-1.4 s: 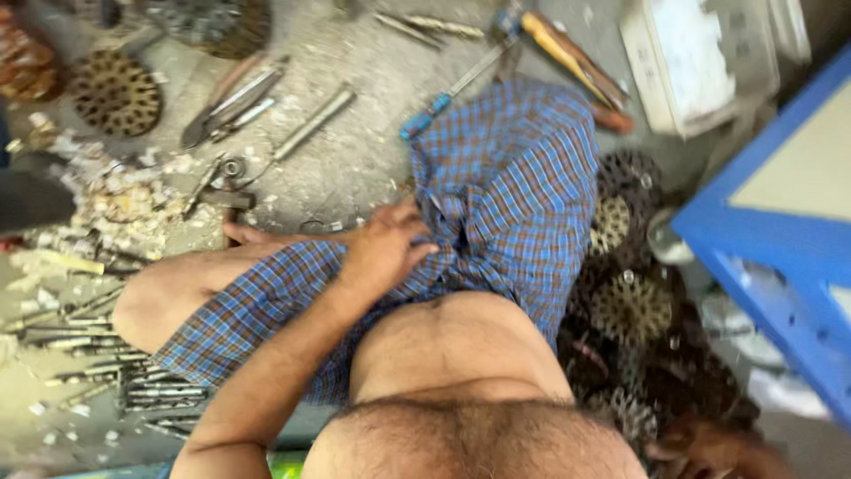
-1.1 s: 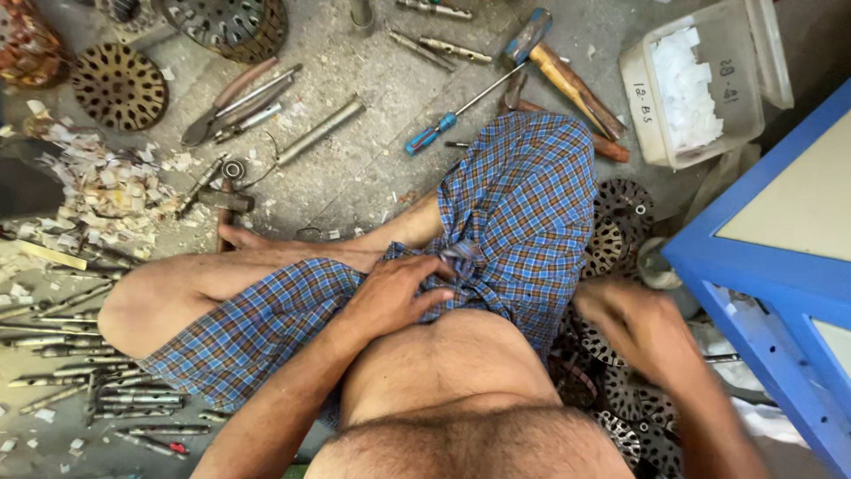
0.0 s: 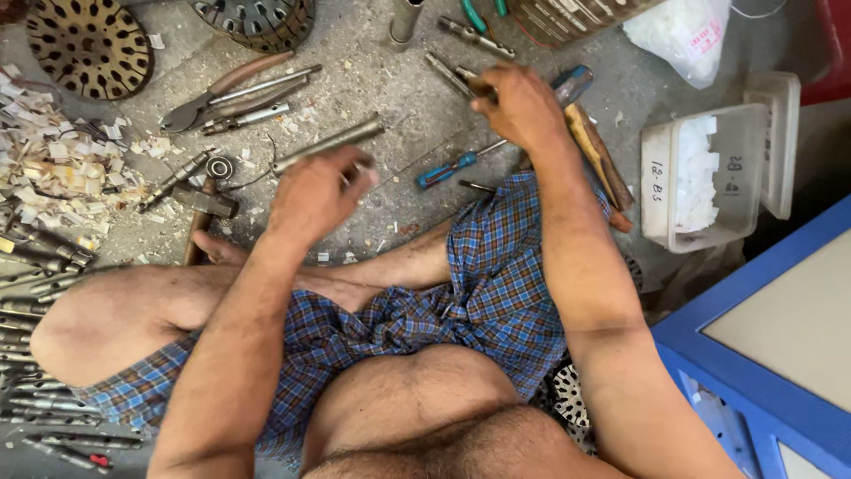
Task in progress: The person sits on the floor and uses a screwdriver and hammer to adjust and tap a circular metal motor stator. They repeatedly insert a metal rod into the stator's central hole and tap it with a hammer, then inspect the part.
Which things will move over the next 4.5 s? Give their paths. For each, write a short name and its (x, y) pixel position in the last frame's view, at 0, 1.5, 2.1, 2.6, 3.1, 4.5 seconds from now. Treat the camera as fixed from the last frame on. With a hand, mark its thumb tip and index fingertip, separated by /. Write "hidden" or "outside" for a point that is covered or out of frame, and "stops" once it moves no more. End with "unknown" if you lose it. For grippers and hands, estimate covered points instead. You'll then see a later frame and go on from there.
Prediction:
rusty round motor stator: hidden hidden hidden outside (359, 111) (372, 177)
left hand: (376, 187)/(367, 171) (342, 128)/(309, 63) (336, 110)/(322, 75) (349, 87)/(327, 53) (305, 152)/(303, 111) (336, 137)/(357, 143)
right hand: (470, 106)/(474, 82) outside unknown

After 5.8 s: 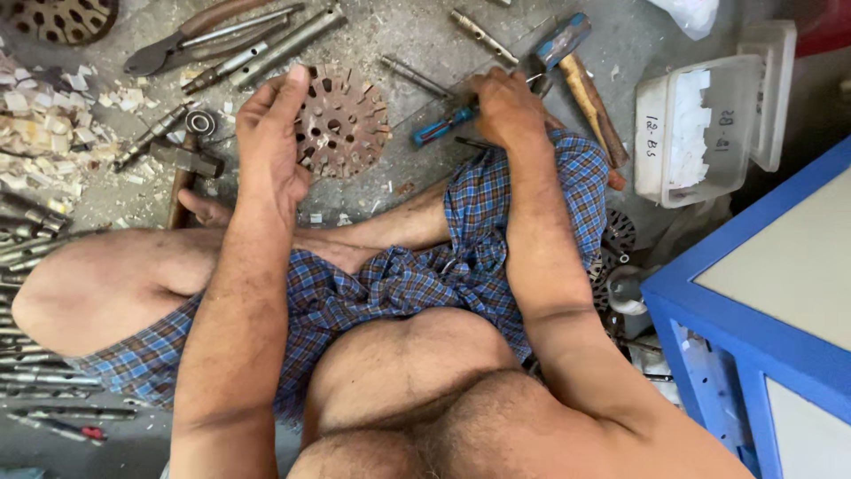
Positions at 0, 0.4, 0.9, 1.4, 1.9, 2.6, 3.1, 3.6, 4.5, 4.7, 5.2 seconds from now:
blue-handled screwdriver: (463, 116) (463, 116) (458, 87) (487, 26) (583, 17) (483, 45) (474, 74) (533, 18) (550, 61) (549, 35) (484, 64)
left hand: (296, 72)/(308, 83) (278, 70)/(296, 65) (305, 81)/(310, 74) (306, 76)/(320, 78) (314, 75)/(329, 80) (317, 80)/(337, 85) (317, 83)/(304, 63) (315, 77)/(328, 84) (303, 75)/(317, 81) (294, 72)/(310, 79) (304, 75)/(317, 83)
right hand: (484, 112)/(468, 84) (464, 129)/(474, 105) (429, 93)/(434, 78) (463, 45)/(486, 13) (475, 42)/(485, 29) (389, 69)/(405, 59) (383, 79)/(393, 69) (433, 47)/(449, 38) (436, 65)/(455, 52) (444, 57)/(462, 43) (397, 69)/(408, 62)

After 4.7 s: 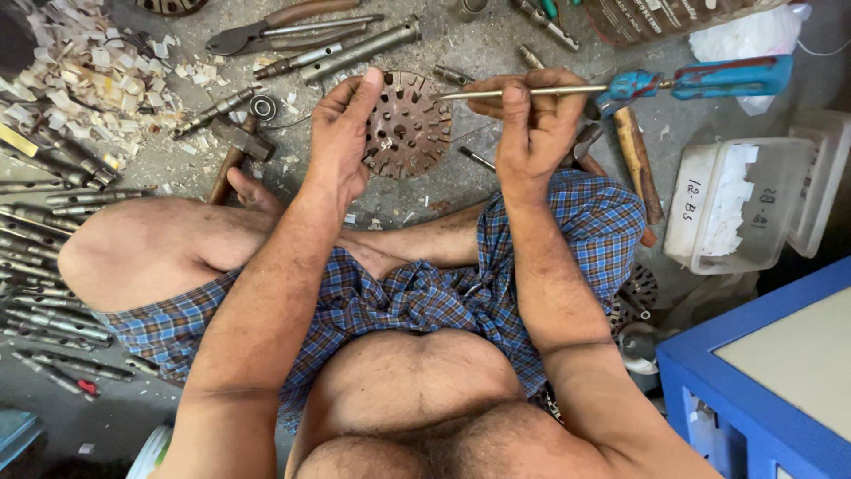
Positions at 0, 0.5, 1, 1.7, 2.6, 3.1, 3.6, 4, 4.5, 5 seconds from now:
rusty round motor stator: (404, 125) (404, 128) (395, 117) (396, 116) (377, 96) (392, 95) (393, 95) (406, 105) (394, 99) (386, 96)
blue-handled screwdriver: (622, 87) (554, 101) (621, 87) (628, 95) (574, 43) (448, 49) (467, 35) (488, 30) (612, 40) (509, 166)
left hand: (373, 76)/(384, 86) (380, 80)/(388, 90) (359, 69)/(373, 82) (350, 65)/(366, 78) (323, 56)/(348, 65) (343, 65)/(360, 72) (348, 68)/(361, 72) (408, 95)/(381, 71) (395, 93)/(363, 71) (387, 91)/(357, 73)
right hand: (517, 88)/(536, 78) (470, 91)/(482, 87) (513, 87)/(531, 81) (513, 94)/(536, 86) (498, 90)/(512, 81) (435, 120)/(438, 127) (442, 108)/(447, 109) (461, 99)/(469, 105) (545, 77)/(536, 68) (451, 114)/(447, 98)

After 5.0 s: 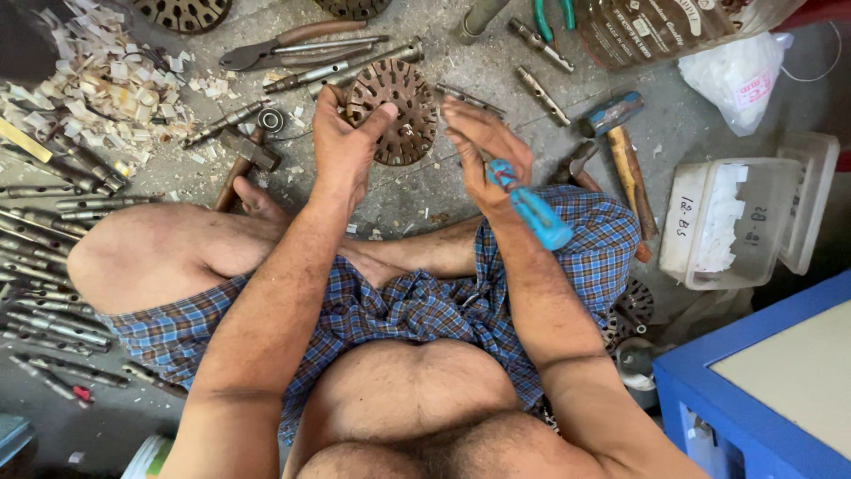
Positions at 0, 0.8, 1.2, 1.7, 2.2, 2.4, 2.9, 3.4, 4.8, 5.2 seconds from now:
rusty round motor stator: (390, 113) (420, 132) (394, 119) (390, 128) (390, 119) (384, 101) stops
blue-handled screwdriver: (507, 180) (592, 89) (507, 65) (492, 77) (527, 59) (570, 67) (584, 82) (587, 108) (592, 110) (583, 122)
left hand: (391, 108)/(363, 91) (416, 122)/(391, 101) (381, 90)/(367, 78) (386, 96)/(370, 83) (376, 89)/(365, 74) (356, 79)/(361, 74) (351, 81)/(356, 77) (350, 82)/(352, 77) (342, 80)/(349, 83) (340, 89)/(336, 98)
right hand: (452, 130)/(448, 116) (535, 88)/(534, 81) (497, 103)/(469, 98) (455, 123)/(457, 126) (498, 86)/(488, 85) (552, 75)/(523, 73) (531, 81)/(532, 71) (514, 96)/(523, 85) (520, 113)/(531, 92) (505, 119)/(517, 104)

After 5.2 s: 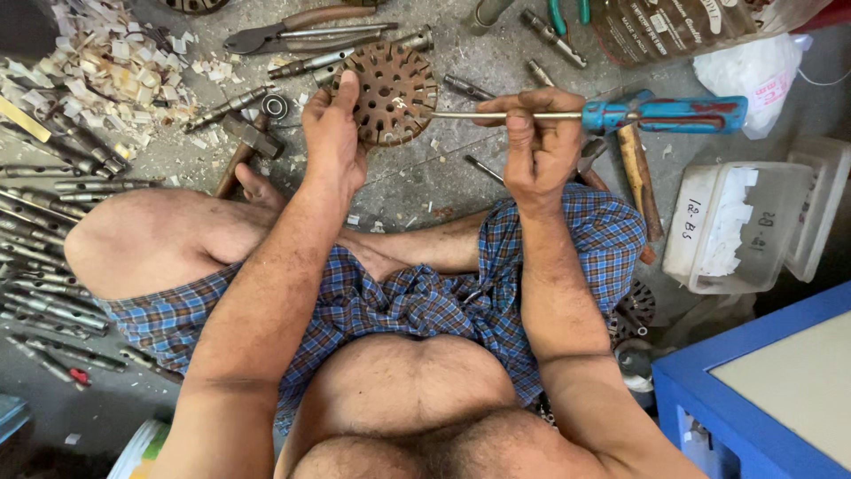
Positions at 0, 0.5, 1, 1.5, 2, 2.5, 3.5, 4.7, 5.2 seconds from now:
rusty round motor stator: (386, 93) (386, 97) (389, 100) (394, 97) (397, 97) (398, 105) (395, 84) (401, 89) (403, 88)
blue-handled screwdriver: (596, 116) (576, 119) (525, 101) (627, 80) (597, 80) (651, 77) (596, 82) (556, 97) (590, 82)
left hand: (346, 78)/(342, 88) (346, 77)/(355, 85) (357, 74)/(362, 77) (372, 81)/(367, 72) (379, 86)/(356, 78) (376, 85)/(360, 73) (364, 77)/(367, 78) (380, 89)/(379, 75) (374, 99)/(371, 77)
right hand: (515, 111)/(528, 96) (469, 119)/(487, 105) (432, 126)/(442, 114) (495, 101)/(511, 81) (468, 110)/(483, 95) (509, 98)/(529, 80) (467, 106)/(485, 92) (450, 115)/(467, 103) (465, 112)/(482, 93)

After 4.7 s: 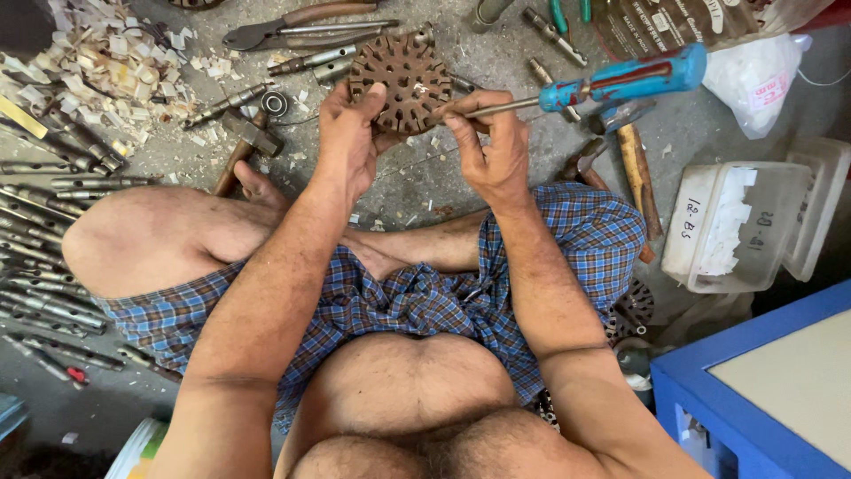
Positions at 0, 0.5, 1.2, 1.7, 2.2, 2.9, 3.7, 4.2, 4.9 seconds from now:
rusty round motor stator: (400, 87) (402, 86) (412, 92) (411, 98) (399, 93) (333, 53) (445, 101) (470, 81) (477, 80)
blue-handled screwdriver: (558, 96) (592, 81) (530, 119) (631, 68) (501, 25) (387, 198) stops
blue-headed hammer with wooden handle: (633, 156) (633, 156) (633, 156) (633, 156) (633, 156) (633, 156) (635, 140) (649, 150) (561, 52)
short dark metal rod: (465, 84) (465, 84) (465, 84) (465, 84) (465, 84) (476, 87) (317, 141) stops
left hand: (379, 86)/(378, 72) (373, 97)/(370, 74) (367, 72)/(376, 79) (364, 74)/(376, 78) (396, 93)/(367, 65) (288, 53)/(288, 43) (422, 86)/(419, 72) (475, 142)/(445, 35) (478, 136)/(454, 29)
right hand: (451, 114)/(468, 101) (466, 110)/(483, 91) (422, 141)/(432, 126) (494, 103)/(509, 87) (481, 107)/(485, 101) (467, 107)/(475, 74) (613, 159)/(635, 129) (608, 140)/(638, 117) (531, 78)/(590, 26)

